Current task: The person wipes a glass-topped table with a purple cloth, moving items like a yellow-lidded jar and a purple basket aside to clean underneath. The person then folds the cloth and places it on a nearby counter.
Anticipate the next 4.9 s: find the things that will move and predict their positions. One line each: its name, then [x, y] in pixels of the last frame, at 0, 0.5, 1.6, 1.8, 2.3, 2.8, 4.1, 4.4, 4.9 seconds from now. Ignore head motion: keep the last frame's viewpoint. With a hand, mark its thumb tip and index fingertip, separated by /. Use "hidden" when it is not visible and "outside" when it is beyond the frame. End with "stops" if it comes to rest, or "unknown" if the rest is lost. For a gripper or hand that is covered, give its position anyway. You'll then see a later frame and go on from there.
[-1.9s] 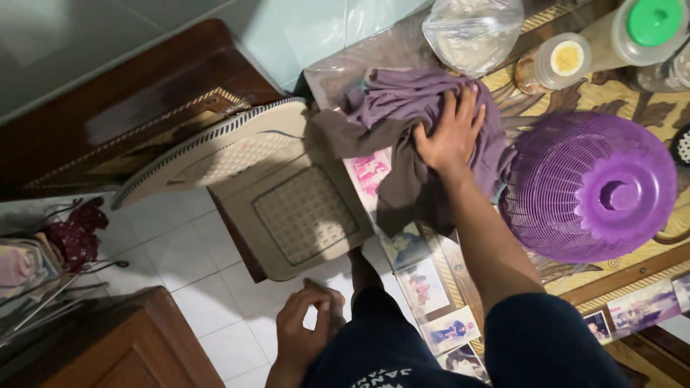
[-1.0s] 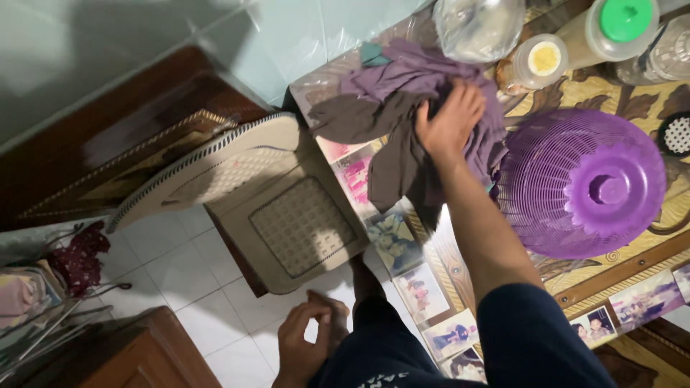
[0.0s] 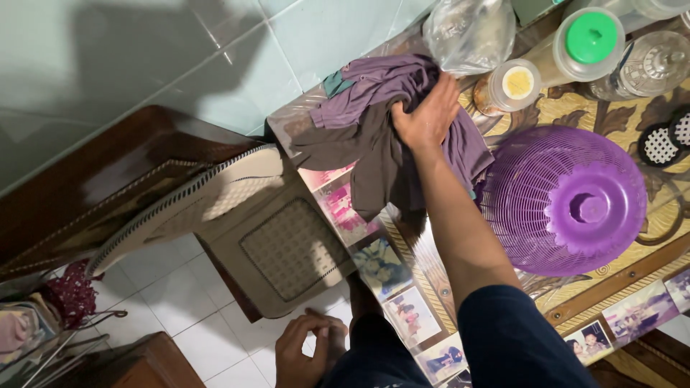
purple and brown cloth: [394, 131] [394, 128] [384, 161] [410, 110] [388, 218] [393, 125] [357, 166] [449, 293] [438, 302]
left hand: [324, 328]/[325, 323] [323, 329]/[324, 324] [324, 325]/[322, 320] [321, 326]/[318, 321] [335, 320]/[337, 317] [324, 337]/[324, 335] [314, 339]/[314, 335] [362, 325]/[365, 321] [502, 243]/[491, 189]
right hand: [398, 102]/[448, 68] [401, 88]/[455, 56] [364, 171]/[380, 136] [370, 81]/[408, 52] [363, 251]/[364, 227] [374, 105]/[394, 74] [343, 202]/[366, 170] [424, 331]/[442, 300] [568, 285]/[626, 287]

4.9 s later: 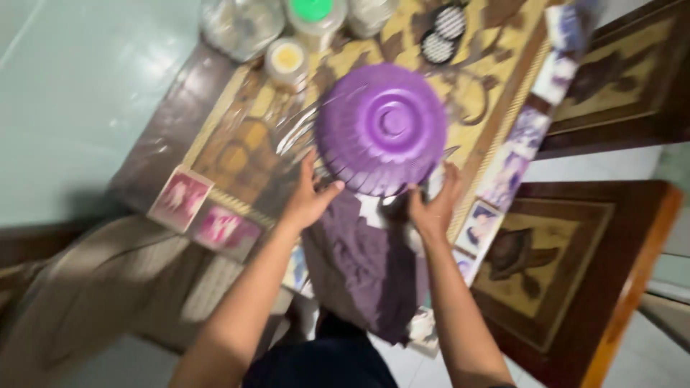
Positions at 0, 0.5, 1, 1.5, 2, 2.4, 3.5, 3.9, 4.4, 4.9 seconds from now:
purple and brown cloth: [361, 264] [361, 264] [361, 264] [361, 264] [363, 260] [242, 138] [294, 151] [249, 200] [355, 235] [261, 165]
purple plastic basket food cover: [382, 129] [413, 117] [426, 119] stops
left hand: [342, 181]/[313, 145] [386, 164]/[364, 121] [335, 196]/[334, 191] [271, 263]/[269, 257] [269, 306]/[266, 304] [239, 339]/[236, 337] [257, 298]/[255, 296] [271, 264]/[261, 249] [322, 260]/[314, 217] [241, 169]/[193, 132]
right hand: [413, 183]/[447, 160] [410, 166]/[430, 131] [349, 140]/[353, 129] [303, 103]/[303, 102] [302, 280]/[298, 235] [156, 153]/[165, 106] [227, 154]/[226, 109] [233, 227]/[218, 195] [366, 268]/[373, 233] [259, 173]/[257, 128]

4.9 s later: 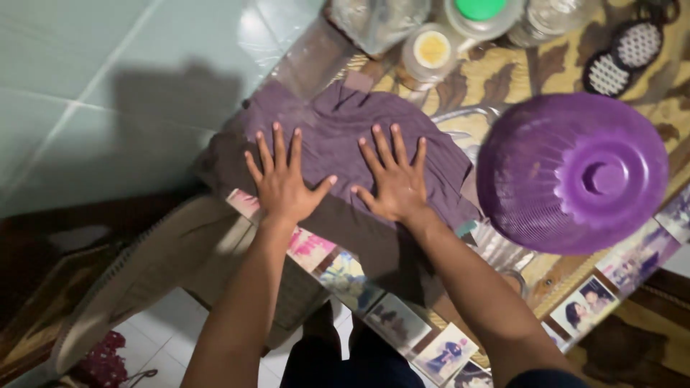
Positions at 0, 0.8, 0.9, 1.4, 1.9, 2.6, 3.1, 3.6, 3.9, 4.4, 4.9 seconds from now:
purple and brown cloth: [345, 167] [335, 159] [361, 206] [382, 167] [369, 144] [296, 119] [416, 255] [438, 252] [377, 238] [469, 322] [404, 245]
left hand: [335, 180]/[296, 129] [322, 198]/[286, 149] [345, 245]/[319, 191] [381, 184]/[354, 128] [353, 182]/[320, 134] [289, 161]/[257, 124] [410, 302]/[414, 255] [412, 297]/[418, 253] [368, 284]/[363, 245] [445, 379]/[467, 347] [374, 280]/[370, 232]
right hand: [353, 189]/[364, 139] [362, 212]/[362, 175] [389, 265]/[400, 224] [409, 186]/[439, 137] [393, 202]/[402, 157] [289, 128]/[302, 81] [444, 295]/[486, 277] [428, 281]/[461, 258] [388, 307]/[407, 277] [485, 366]/[521, 347] [405, 291]/[432, 255]

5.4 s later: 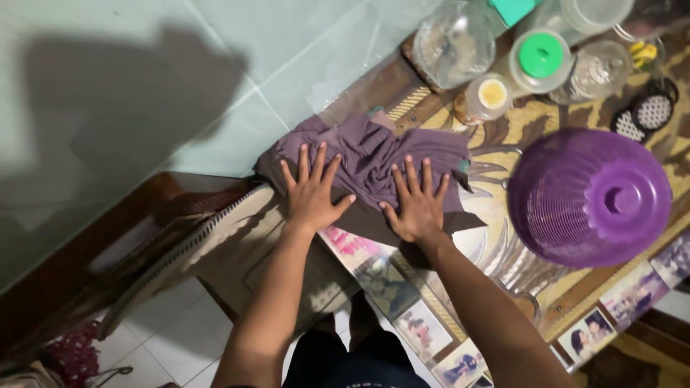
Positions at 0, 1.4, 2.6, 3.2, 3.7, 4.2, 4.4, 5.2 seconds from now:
purple and brown cloth: [367, 172] [475, 299] [493, 288] [402, 250] [465, 356] outside outside outside
left hand: [352, 199]/[337, 155] [452, 320]/[462, 277] [455, 312]/[468, 266] [370, 293]/[370, 243] [415, 357]/[438, 347] outside outside outside
right hand: [383, 203]/[397, 165] [477, 343]/[512, 324] [498, 333]/[538, 325] [386, 302]/[398, 261] outside outside outside outside

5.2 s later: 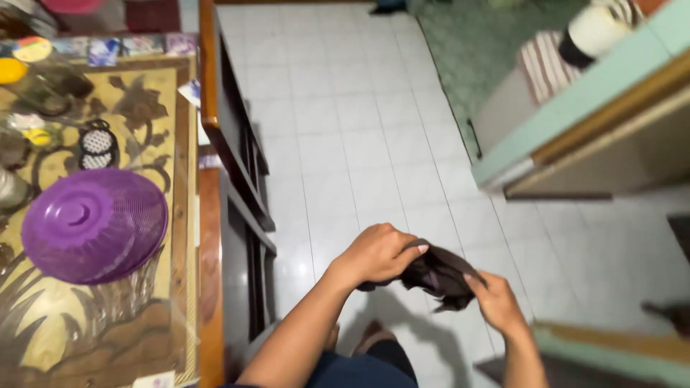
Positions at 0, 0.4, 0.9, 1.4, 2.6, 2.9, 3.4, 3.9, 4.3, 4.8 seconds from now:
purple and brown cloth: [431, 272] [409, 162] [351, 55] outside outside [127, 10] [164, 125] [141, 78] [165, 95] [176, 116]
left hand: [422, 249]/[417, 253] [417, 117]/[414, 128] [339, 52]/[339, 61] outside outside outside outside/[158, 1] outside/[160, 3] [160, 6]/[167, 10] [160, 6]/[164, 7]
right hand: [467, 275]/[461, 276] [421, 166]/[417, 147] [361, 45]/[360, 45] outside outside [180, 31]/[158, 50] [194, 112]/[188, 138] [159, 34]/[160, 63] [203, 93]/[195, 121] [191, 73]/[199, 88]

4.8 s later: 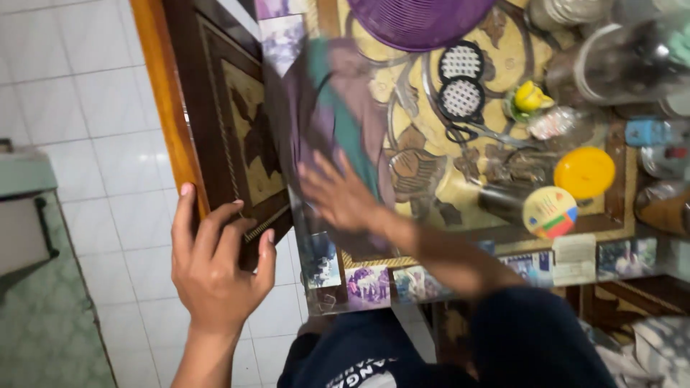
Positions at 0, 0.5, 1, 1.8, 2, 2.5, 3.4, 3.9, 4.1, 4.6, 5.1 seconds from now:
purple and brown cloth: [329, 135] [379, 207] [362, 186] [372, 256] [447, 268] [582, 234] [482, 263] [358, 193] [357, 238] [316, 383] outside
left hand: [261, 230]/[248, 225] [265, 234]/[254, 232] [268, 238]/[256, 238] [345, 326]/[349, 319] [385, 336]/[388, 331] [447, 323]/[450, 316] [423, 328]/[422, 323] [361, 375]/[358, 370] outside outside/[336, 377] outside
right hand: [315, 212]/[302, 186] [367, 212]/[371, 172] [339, 250]/[337, 219] [356, 291]/[364, 255] [443, 281]/[465, 249] [570, 213]/[610, 195] [451, 299]/[449, 280] [312, 230]/[316, 191] [334, 293]/[322, 261] outside outside

